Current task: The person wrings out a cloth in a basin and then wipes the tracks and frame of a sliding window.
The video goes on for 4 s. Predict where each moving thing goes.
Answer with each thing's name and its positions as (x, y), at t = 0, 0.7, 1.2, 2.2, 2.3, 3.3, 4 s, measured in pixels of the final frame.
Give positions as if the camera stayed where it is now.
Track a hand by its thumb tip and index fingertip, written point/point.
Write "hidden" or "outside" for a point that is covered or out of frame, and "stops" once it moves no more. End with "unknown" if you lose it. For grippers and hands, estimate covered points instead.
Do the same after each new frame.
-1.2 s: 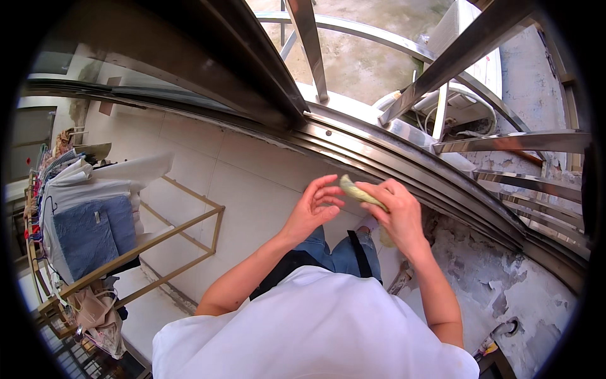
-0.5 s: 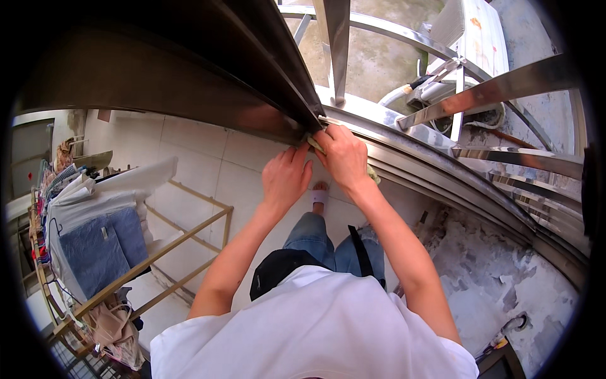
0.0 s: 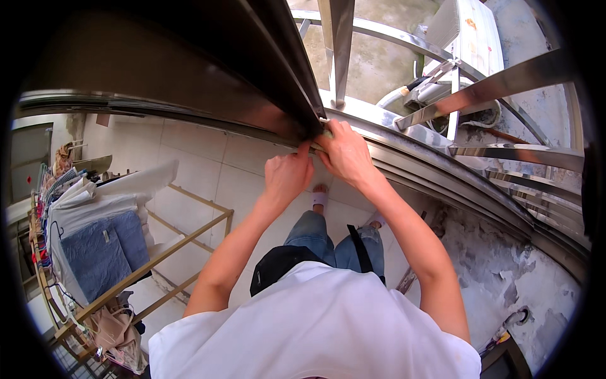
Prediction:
light green cloth: (323, 141) (458, 198) (516, 242) (282, 187) (271, 187) (332, 148) (191, 123)
left hand: (308, 162)/(306, 145) (431, 202)/(436, 189) (508, 235)/(510, 230) (269, 198)/(269, 191) (258, 193)/(258, 186) (342, 177)/(353, 162) (209, 138)/(210, 126)
right hand: (322, 155)/(318, 139) (463, 214)/(469, 197) (509, 252)/(519, 246) (293, 228)/(283, 214) (286, 230)/(275, 215) (415, 234)/(413, 229) (414, 254)/(411, 250)

